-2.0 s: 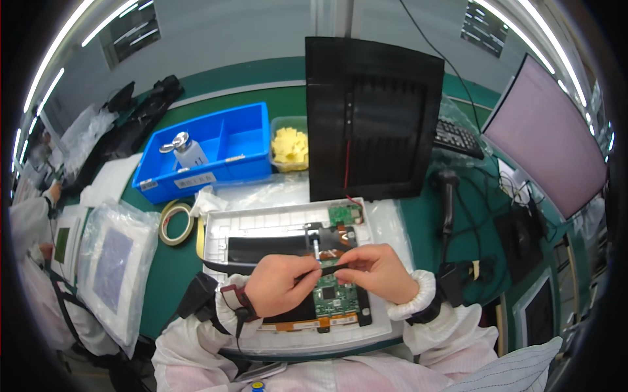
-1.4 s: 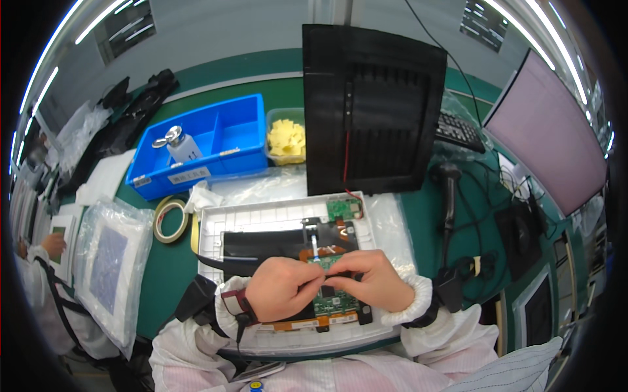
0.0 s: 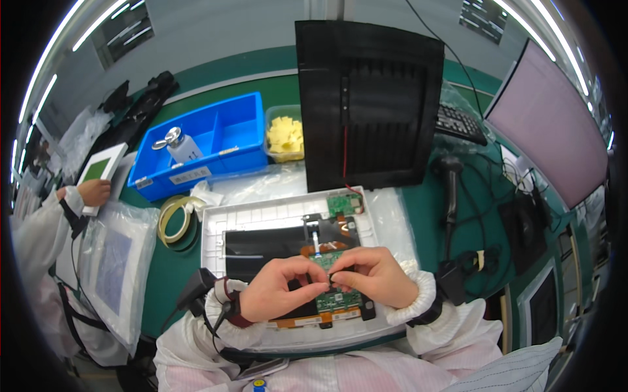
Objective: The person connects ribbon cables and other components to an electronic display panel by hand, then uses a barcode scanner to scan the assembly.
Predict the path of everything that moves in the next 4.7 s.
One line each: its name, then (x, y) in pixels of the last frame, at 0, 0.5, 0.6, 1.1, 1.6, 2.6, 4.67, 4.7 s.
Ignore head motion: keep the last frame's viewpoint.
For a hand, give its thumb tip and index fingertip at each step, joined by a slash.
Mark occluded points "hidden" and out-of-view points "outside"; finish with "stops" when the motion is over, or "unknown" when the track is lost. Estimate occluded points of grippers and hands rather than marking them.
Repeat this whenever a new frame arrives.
small piece of black tape: (331, 279) (329, 281) (329, 281) (326, 279) (328, 278) (354, 226) (327, 247) (327, 247)
left hand: (323, 288)/(324, 283) (322, 290)/(324, 288) (322, 291)/(324, 288) (318, 285)/(319, 284) (319, 287)/(320, 283) (262, 130)/(260, 130) (312, 251)/(313, 245) (307, 247)/(307, 240)
right hand: (334, 280)/(327, 275) (332, 282)/(326, 279) (332, 283)/(326, 279) (333, 285)/(331, 279) (334, 284)/(333, 279) (366, 232)/(358, 229) (335, 265)/(330, 262) (335, 265)/(331, 262)

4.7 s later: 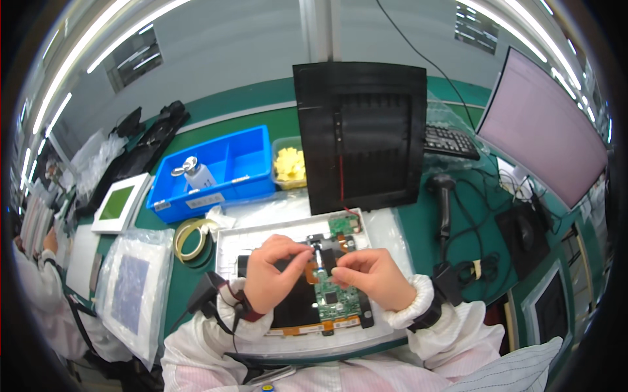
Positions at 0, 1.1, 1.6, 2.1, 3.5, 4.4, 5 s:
small piece of black tape: (328, 260) (311, 254) (313, 259) (314, 259) (319, 265) stops
right hand: (335, 275)/(331, 273) (339, 259)/(331, 258) (328, 261)/(327, 262) (322, 266)/(325, 267) (326, 269)/(333, 266) stops

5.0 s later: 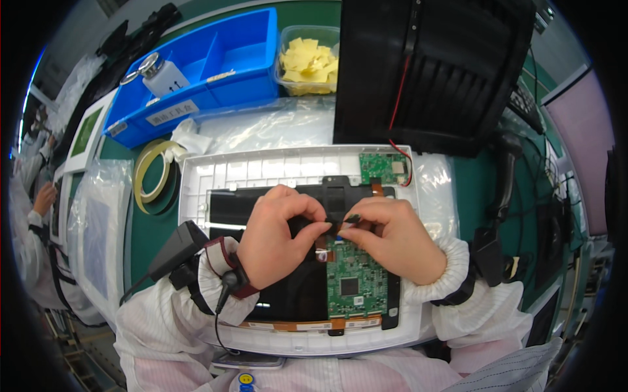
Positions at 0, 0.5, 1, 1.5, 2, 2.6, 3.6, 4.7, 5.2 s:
left hand: (322, 229)/(318, 221) (319, 231)/(320, 222) (322, 230)/(321, 222) (318, 231)/(317, 220) (319, 230)/(316, 219) (322, 231)/(319, 223) (326, 233)/(321, 225) (322, 237)/(318, 220) (314, 240)/(311, 228)

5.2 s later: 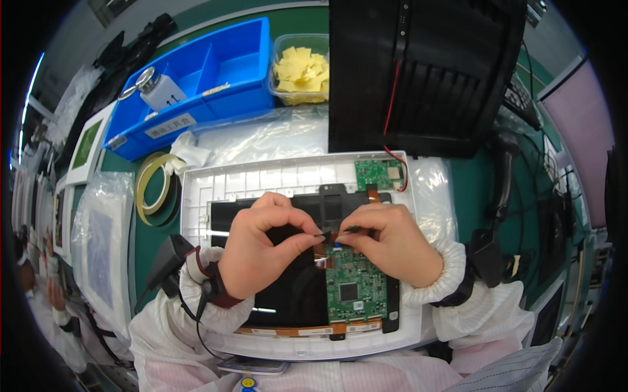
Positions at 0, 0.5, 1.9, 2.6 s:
left hand: (312, 247)/(309, 235) (319, 236)/(315, 228) stops

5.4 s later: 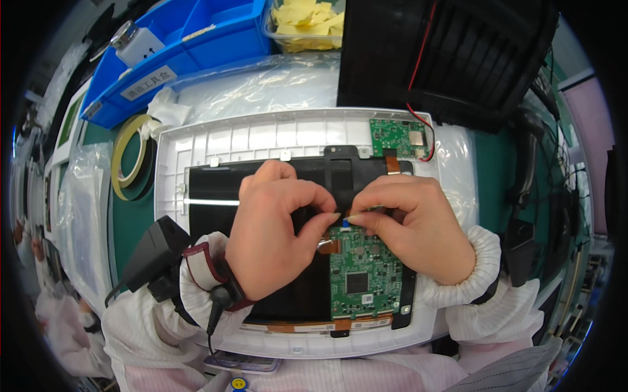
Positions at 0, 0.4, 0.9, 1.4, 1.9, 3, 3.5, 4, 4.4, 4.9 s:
white ribbon cable with small sensor board: (352, 216) (355, 212) (354, 211) (363, 205) (341, 200) (347, 209) (347, 207) (347, 200) stops
left hand: (325, 221)/(321, 214) (325, 217)/(324, 208) (335, 216)/(327, 199) (339, 206)/(331, 197) (332, 205)/(330, 198) (325, 205)/(323, 204) (324, 204)/(322, 204) (325, 206)/(318, 207) (332, 209)/(321, 199) (310, 167)/(309, 150)
right hand: (360, 219)/(356, 212) (359, 219)/(357, 205) (361, 218)/(362, 209) (360, 215)/(364, 203) (342, 196)/(347, 184) (358, 203)/(350, 202) (365, 206)/(354, 198) (363, 185)/(366, 179) (362, 179)/(366, 174) (364, 168)/(370, 165)

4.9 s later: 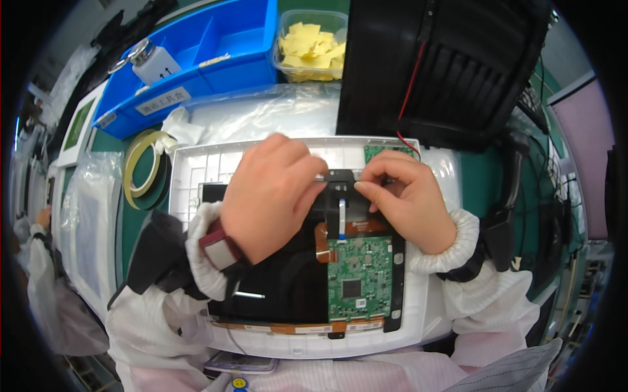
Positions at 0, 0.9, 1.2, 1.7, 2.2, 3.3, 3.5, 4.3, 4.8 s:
small piece of black tape: hidden hidden hidden (362, 237) (352, 265) (341, 243) (340, 243) (343, 243) hidden
left hand: (309, 188)/(309, 173) (289, 231)/(333, 238) (316, 230)/(334, 220) (343, 251)/(343, 248) (338, 268)/(339, 266) (311, 254)/(325, 248) (308, 257)/(325, 248) (314, 269)/(328, 252) (320, 269)/(337, 246)
right hand: (358, 189)/(363, 186) (357, 187)/(362, 186) (370, 205)/(362, 207) (374, 251)/(375, 245) (367, 266)/(368, 256) (352, 242)/(361, 241) (350, 242)/(359, 240) (355, 235)/(362, 234) (380, 258)/(376, 247)

